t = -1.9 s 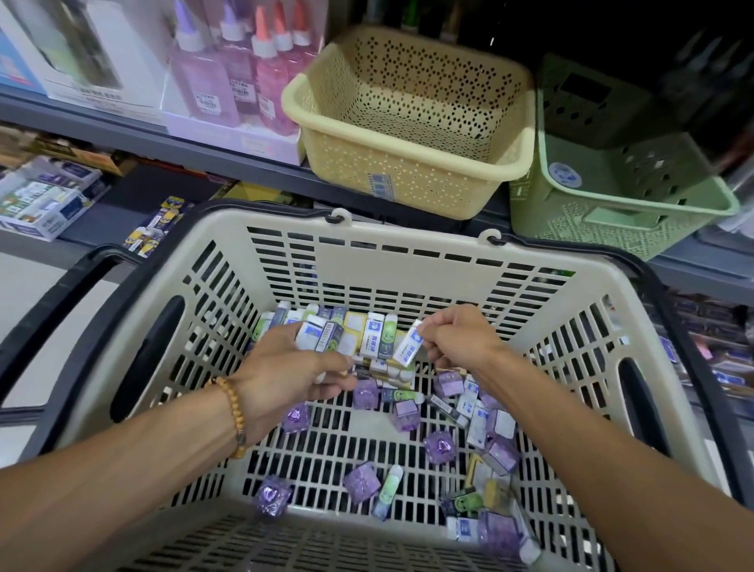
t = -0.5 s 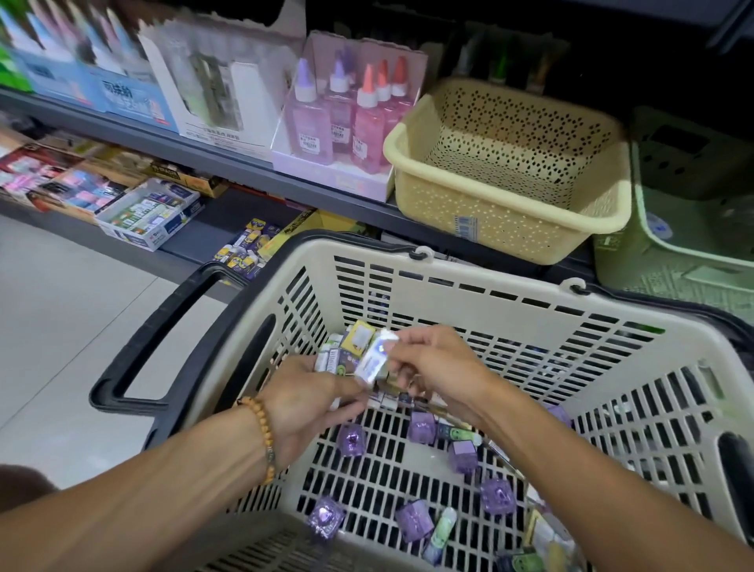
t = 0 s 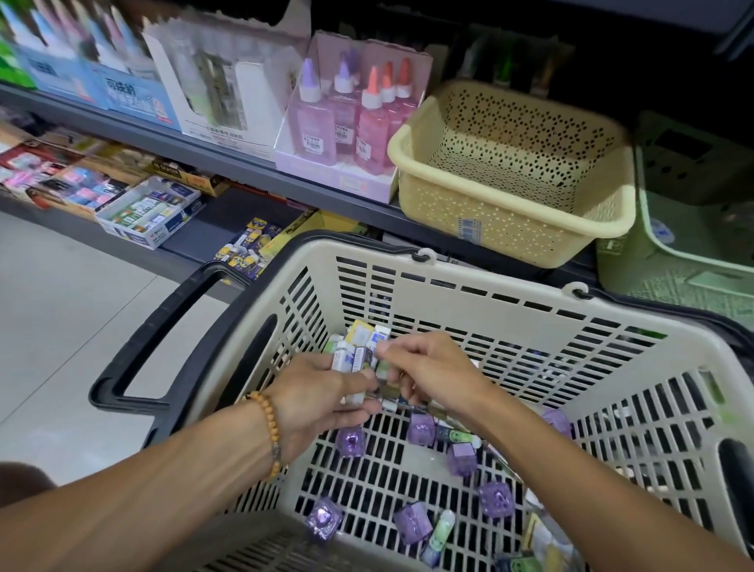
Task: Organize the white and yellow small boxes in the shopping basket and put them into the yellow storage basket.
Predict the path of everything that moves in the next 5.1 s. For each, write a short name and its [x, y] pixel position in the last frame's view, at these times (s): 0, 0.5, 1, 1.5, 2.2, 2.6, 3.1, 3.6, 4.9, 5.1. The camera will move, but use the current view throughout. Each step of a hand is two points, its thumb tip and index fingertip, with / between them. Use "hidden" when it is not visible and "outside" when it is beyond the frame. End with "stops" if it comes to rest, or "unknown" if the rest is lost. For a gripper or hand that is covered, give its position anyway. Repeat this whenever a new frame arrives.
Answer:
white eraser with blue label: [343, 357] [371, 381] [372, 378] [570, 406] [706, 394] [699, 399] [692, 413] [688, 391] [442, 357] [442, 357]
white eraser with blue label: outside outside outside outside outside outside outside hidden [353, 429] [375, 423]
left hand: [376, 379]/[381, 378] [395, 377]/[408, 382] [383, 379]/[387, 385] [482, 453]/[484, 428] [521, 522]/[535, 456] [545, 564]/[588, 486] outside/[537, 567] outside/[559, 568] [406, 387]/[397, 362] [418, 378]/[401, 351]
right hand: [375, 347]/[373, 364] [391, 365]/[380, 363] [411, 341]/[401, 342] [521, 372]/[521, 382] [580, 336]/[574, 350] [576, 336]/[567, 350] [567, 343]/[563, 361] [567, 326]/[568, 337] [444, 347]/[435, 357] [417, 394]/[419, 378]

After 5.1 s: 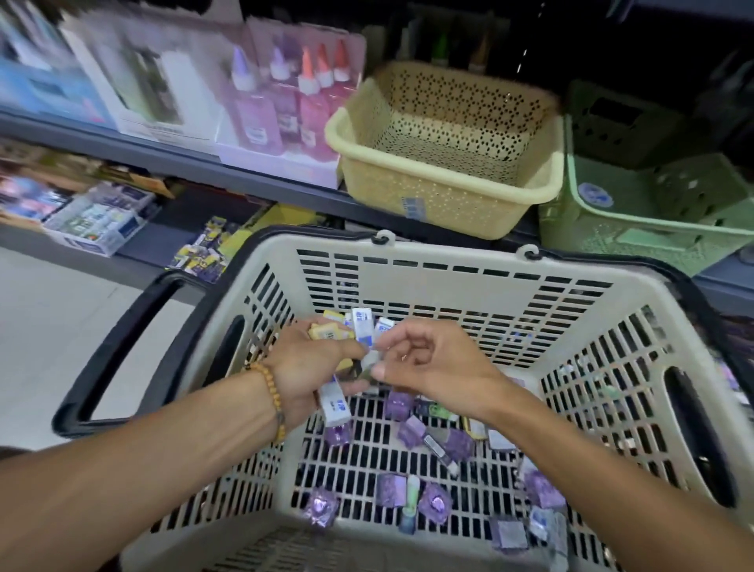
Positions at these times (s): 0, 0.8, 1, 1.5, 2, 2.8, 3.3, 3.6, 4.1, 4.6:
white eraser with blue label: [370, 362] [380, 352] [413, 348] [408, 340] stops
white eraser with blue label: [333, 403] [321, 420] [331, 418] [350, 374] [446, 349] [426, 347] stops
yellow eraser: [329, 333] [343, 349] [339, 343] [319, 316] [357, 344] [438, 335] [345, 327] [335, 322] stops
yellow eraser: hidden [358, 364] [352, 369] [342, 334] [351, 367] [368, 375] [346, 378] [364, 373] [524, 371] [526, 349]
left hand: [372, 356]/[356, 332] [379, 375]/[369, 348] [378, 356]/[372, 353] [355, 305]/[360, 306] [372, 346]/[367, 343] [386, 369]/[378, 349] [355, 381]/[346, 372] [373, 374]/[364, 365] [456, 443]/[454, 411] [446, 461]/[450, 430]
right hand: [370, 371]/[372, 355] [383, 335]/[382, 345] [424, 336]/[416, 338] [362, 344]/[364, 376] [443, 346]/[450, 353] [446, 339]/[444, 347] [360, 323]/[355, 322] [355, 340]/[359, 361] [521, 350]/[524, 360] [527, 323]/[532, 339]

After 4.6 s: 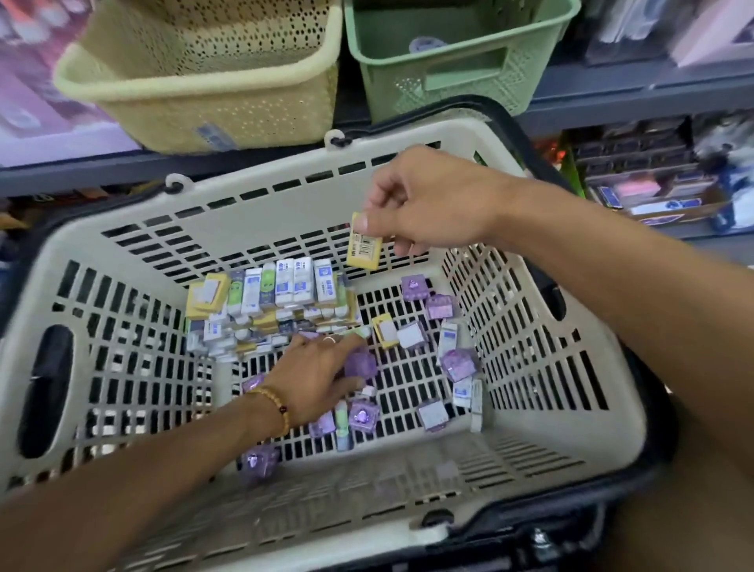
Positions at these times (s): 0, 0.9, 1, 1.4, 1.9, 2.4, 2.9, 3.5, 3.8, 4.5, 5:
yellow eraser: [364, 244] [364, 254] [362, 254] [363, 253] [365, 257] [366, 257] [359, 254] [287, 264] [236, 287] stops
yellow eraser: [385, 330] [385, 330] [385, 330] [385, 330] [385, 330] [385, 330] [390, 349] [356, 409] stops
green and gray eraser: hidden [350, 392] [352, 362] hidden hidden hidden hidden [307, 355] [239, 339] [255, 286] [254, 280]
green and gray eraser: [342, 425] [344, 404] [352, 376] [378, 360] [407, 366] [407, 368] [400, 377] [274, 361] [205, 351] [176, 314] [262, 286]
green and gray eraser: [353, 334] [353, 334] [353, 334] hidden hidden hidden hidden hidden hidden [220, 333] [226, 320]
left hand: [366, 376]/[365, 348] [349, 414]/[356, 383] [356, 385]/[355, 352] [364, 362]/[378, 320] [363, 361]/[397, 327] [382, 360]/[396, 346] [399, 388]/[406, 356] [308, 380]/[308, 373] [244, 359]/[250, 350] [210, 307]/[225, 303] [220, 292]/[235, 293]
right hand: [353, 217]/[369, 232] [351, 234]/[367, 244] [350, 232]/[366, 244] [349, 234]/[365, 242] [351, 238]/[367, 247] [353, 238]/[368, 247] [346, 234]/[362, 244] [280, 240]/[294, 255] [248, 269]/[252, 288] [268, 274]/[266, 279] [265, 280]/[264, 288]

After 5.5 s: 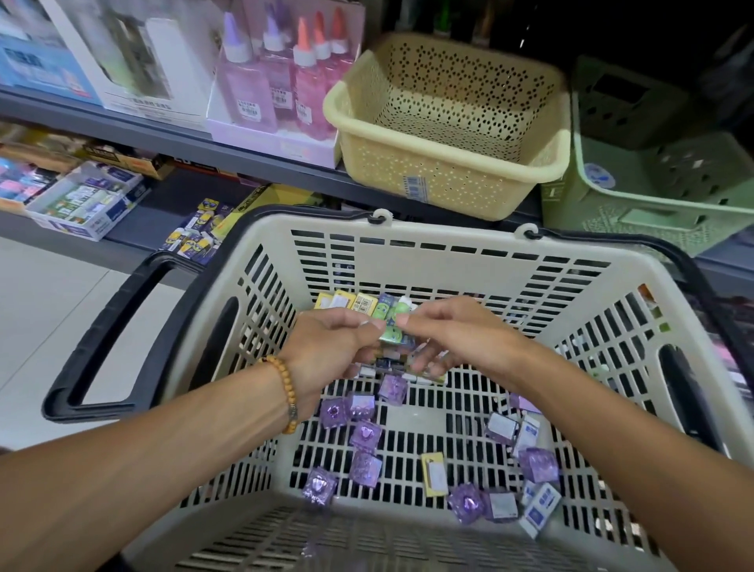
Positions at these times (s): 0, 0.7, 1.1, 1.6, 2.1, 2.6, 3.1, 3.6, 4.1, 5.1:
yellow eraser: [435, 474] [444, 470] [540, 470] [534, 433] [532, 456] [543, 482] [525, 473] [401, 376] [322, 325] [322, 319]
green and gray eraser: [392, 333] [495, 341] [510, 322] [515, 313] [519, 314] [519, 311] [516, 315] [487, 309] [415, 315] hidden
white eraser with blue label: [540, 509] [540, 509] [540, 509] [540, 509] [540, 509] [534, 519] [531, 519] [452, 411] [379, 342] [375, 325]
white eraser with blue label: [527, 435] [527, 435] hidden hidden hidden hidden [536, 485] [419, 383] [342, 332] [344, 326]
left hand: [383, 326]/[382, 329] [446, 473]/[464, 461] [549, 485]/[555, 459] [546, 443]/[531, 425] [519, 468]/[544, 432] [550, 519]/[559, 465] [546, 524]/[551, 485] [458, 415]/[451, 391] [380, 342]/[375, 323] [375, 321]/[372, 313]
right hand: [394, 323]/[394, 338] [502, 333]/[505, 341] [520, 313]/[519, 321] [529, 306]/[523, 315] [532, 305]/[526, 312] [533, 301]/[527, 309] [527, 306]/[525, 312] [495, 303]/[497, 305] [430, 299]/[421, 309] [394, 332]/[395, 341]

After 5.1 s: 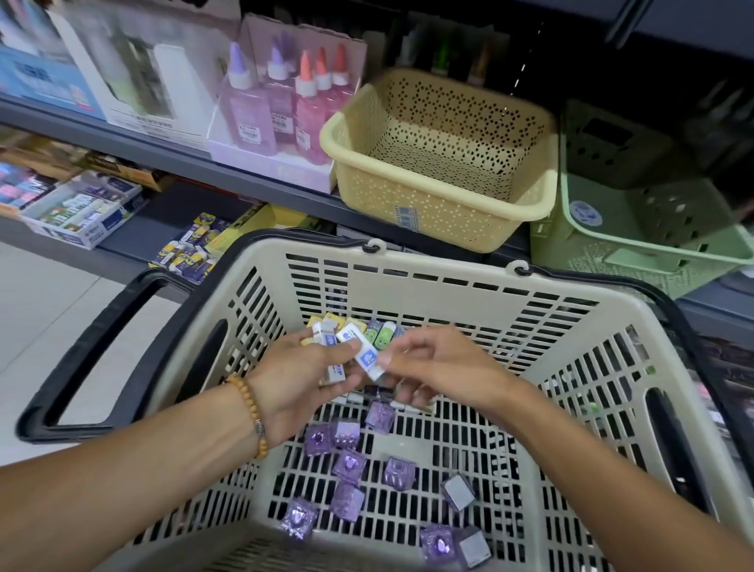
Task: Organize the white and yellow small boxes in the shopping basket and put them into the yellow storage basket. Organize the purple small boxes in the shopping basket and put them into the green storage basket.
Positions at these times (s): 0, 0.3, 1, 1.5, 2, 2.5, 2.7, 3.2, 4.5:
yellow eraser: [309, 342] [309, 345] [309, 354] [370, 364] [519, 363] stops
white eraser with blue label: [360, 351] [363, 342] [464, 349] stops
white eraser with blue label: [330, 350] [290, 371] [375, 334] [491, 354] stops
bunch of purple small boxes: hidden hidden hidden hidden [345, 448] [376, 462] [392, 480] [404, 511] [559, 378]
small cluster of purple boxes: hidden hidden hidden hidden [500, 406] [460, 445] [457, 473] [490, 526] [698, 345]
left hand: [360, 348]/[358, 340] [313, 368]/[317, 365] [320, 345]/[324, 343] [376, 360]/[374, 358] [360, 393]/[363, 389] [378, 498]/[394, 424] [388, 516]/[408, 433] [385, 548]/[431, 504] [571, 389]/[570, 353]
right hand: [378, 360]/[380, 369] [379, 336]/[375, 338] [381, 324]/[375, 338] [374, 340]/[372, 355] [468, 351]/[455, 359] [453, 472]/[442, 435] [450, 503]/[431, 462] [480, 571]/[467, 528] [644, 358]/[635, 295]

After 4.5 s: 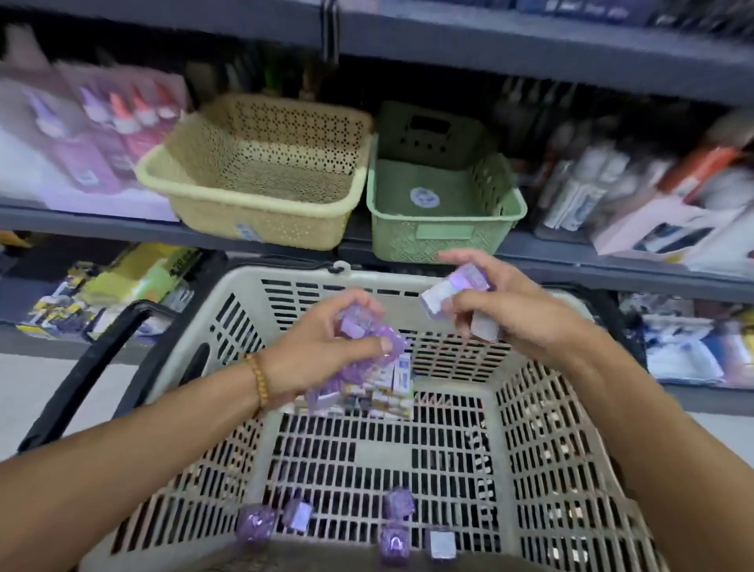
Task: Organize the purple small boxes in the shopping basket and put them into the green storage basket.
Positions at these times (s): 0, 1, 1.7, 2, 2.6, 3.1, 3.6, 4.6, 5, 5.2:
bunch of purple small boxes: [363, 344] [319, 190] [302, 174] stops
small cluster of purple boxes: [459, 292] [433, 178] [409, 196] [397, 195] [398, 194] [399, 210] [397, 206] [405, 212] [399, 207] [395, 204]
left hand: [388, 352]/[385, 322] [363, 190]/[350, 169] [341, 179]/[323, 152] [339, 180]/[321, 151] [334, 176]/[315, 147] stops
right hand: [438, 312]/[430, 261] [419, 212]/[426, 178] [393, 208]/[409, 207] [388, 212]/[390, 186] [390, 222]/[389, 195] [389, 239]/[394, 228] [397, 232]/[384, 213] [419, 235]/[420, 221] [392, 238]/[387, 184] [386, 229]/[385, 202]

